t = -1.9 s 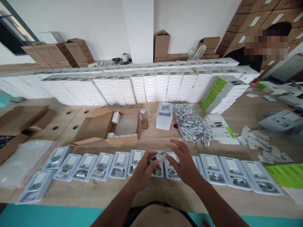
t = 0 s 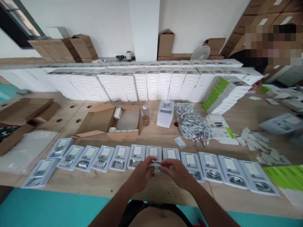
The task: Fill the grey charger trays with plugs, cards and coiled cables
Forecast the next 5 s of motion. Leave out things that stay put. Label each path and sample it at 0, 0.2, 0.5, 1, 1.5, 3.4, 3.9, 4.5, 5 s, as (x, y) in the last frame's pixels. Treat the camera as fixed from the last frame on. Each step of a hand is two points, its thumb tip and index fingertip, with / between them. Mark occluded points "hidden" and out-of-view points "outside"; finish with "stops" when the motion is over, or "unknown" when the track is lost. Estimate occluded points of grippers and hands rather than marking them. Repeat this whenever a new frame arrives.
coiled white cable: (156, 166) (154, 162) (148, 157) (149, 158) (140, 162) hidden hidden (136, 164) (136, 164)
coiled white cable: hidden hidden hidden hidden hidden (212, 139) (200, 152) (178, 175) (129, 173)
left hand: (152, 166)/(156, 159) (136, 168)/(136, 158) (129, 169)/(131, 159) (132, 162)/(133, 163) (133, 160)/(134, 158) unknown
right hand: (160, 166)/(158, 165) (157, 165)/(157, 164) (144, 159)/(143, 157) (145, 158)/(147, 156) (143, 165)/(142, 164) (222, 144)/(220, 145) (192, 155)/(197, 158) (184, 170)/(183, 171) (134, 164)/(133, 167)

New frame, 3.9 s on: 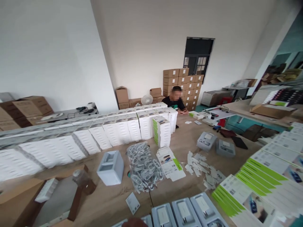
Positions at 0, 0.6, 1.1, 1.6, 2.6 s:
coiled white cable: (133, 223) outside outside outside outside

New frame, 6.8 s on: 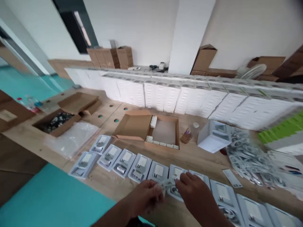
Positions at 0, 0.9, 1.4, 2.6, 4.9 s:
coiled white cable: (167, 185) (146, 165) (154, 167) (153, 167) hidden
left hand: (164, 186)/(163, 198) (138, 163)/(139, 169) (148, 166)/(151, 165) (149, 168)/(152, 172) unknown
right hand: (186, 182)/(181, 188) (144, 167)/(145, 170) (160, 170)/(161, 160) (157, 162)/(156, 166) (225, 185)/(221, 179)

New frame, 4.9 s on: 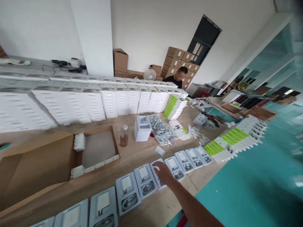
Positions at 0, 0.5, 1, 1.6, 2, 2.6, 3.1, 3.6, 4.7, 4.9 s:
coiled white cable: hidden (167, 141) (177, 144) (159, 190) outside outside outside outside outside outside
right hand: (156, 168)/(153, 165) (169, 140)/(168, 141) (185, 140)/(181, 140) (162, 178)/(162, 182) outside outside outside outside outside outside

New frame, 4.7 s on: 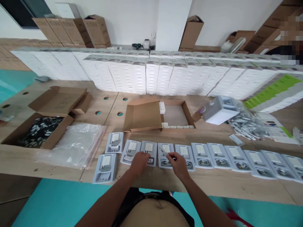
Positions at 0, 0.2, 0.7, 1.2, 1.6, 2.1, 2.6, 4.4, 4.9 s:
coiled white cable: (165, 153) (167, 153) (160, 159) (148, 157) (161, 155) (163, 156) (159, 155) hidden hidden
left hand: (147, 161)/(150, 159) (147, 157)/(148, 158) (147, 159)/(150, 157) (141, 160)/(145, 156) (146, 156)/(148, 157) (145, 154)/(146, 155) (149, 157)/(149, 159) unknown
right hand: (168, 156)/(167, 155) (170, 158)/(169, 157) (163, 162)/(162, 161) (154, 159)/(152, 158) (164, 156)/(164, 155) (166, 159)/(165, 158) (160, 156)/(160, 156) (218, 156)/(215, 153) (257, 130)/(254, 129)

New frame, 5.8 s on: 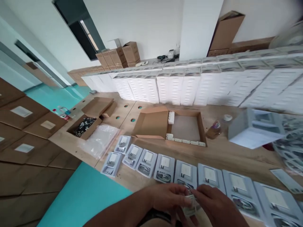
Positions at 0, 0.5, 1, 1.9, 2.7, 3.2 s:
coiled white cable: (191, 204) (141, 163) (137, 162) (139, 157) (140, 154) (136, 154)
left hand: (193, 205)/(195, 206) (137, 156)/(136, 167) (134, 156)/(138, 165) (137, 157)/(139, 161) (139, 153)/(141, 158) (132, 155)/(137, 156)
right hand: (200, 199)/(189, 193) (148, 164)/(148, 168) (140, 158)/(140, 163) (145, 157)/(145, 156) (141, 150)/(142, 152) (140, 157)/(140, 151)

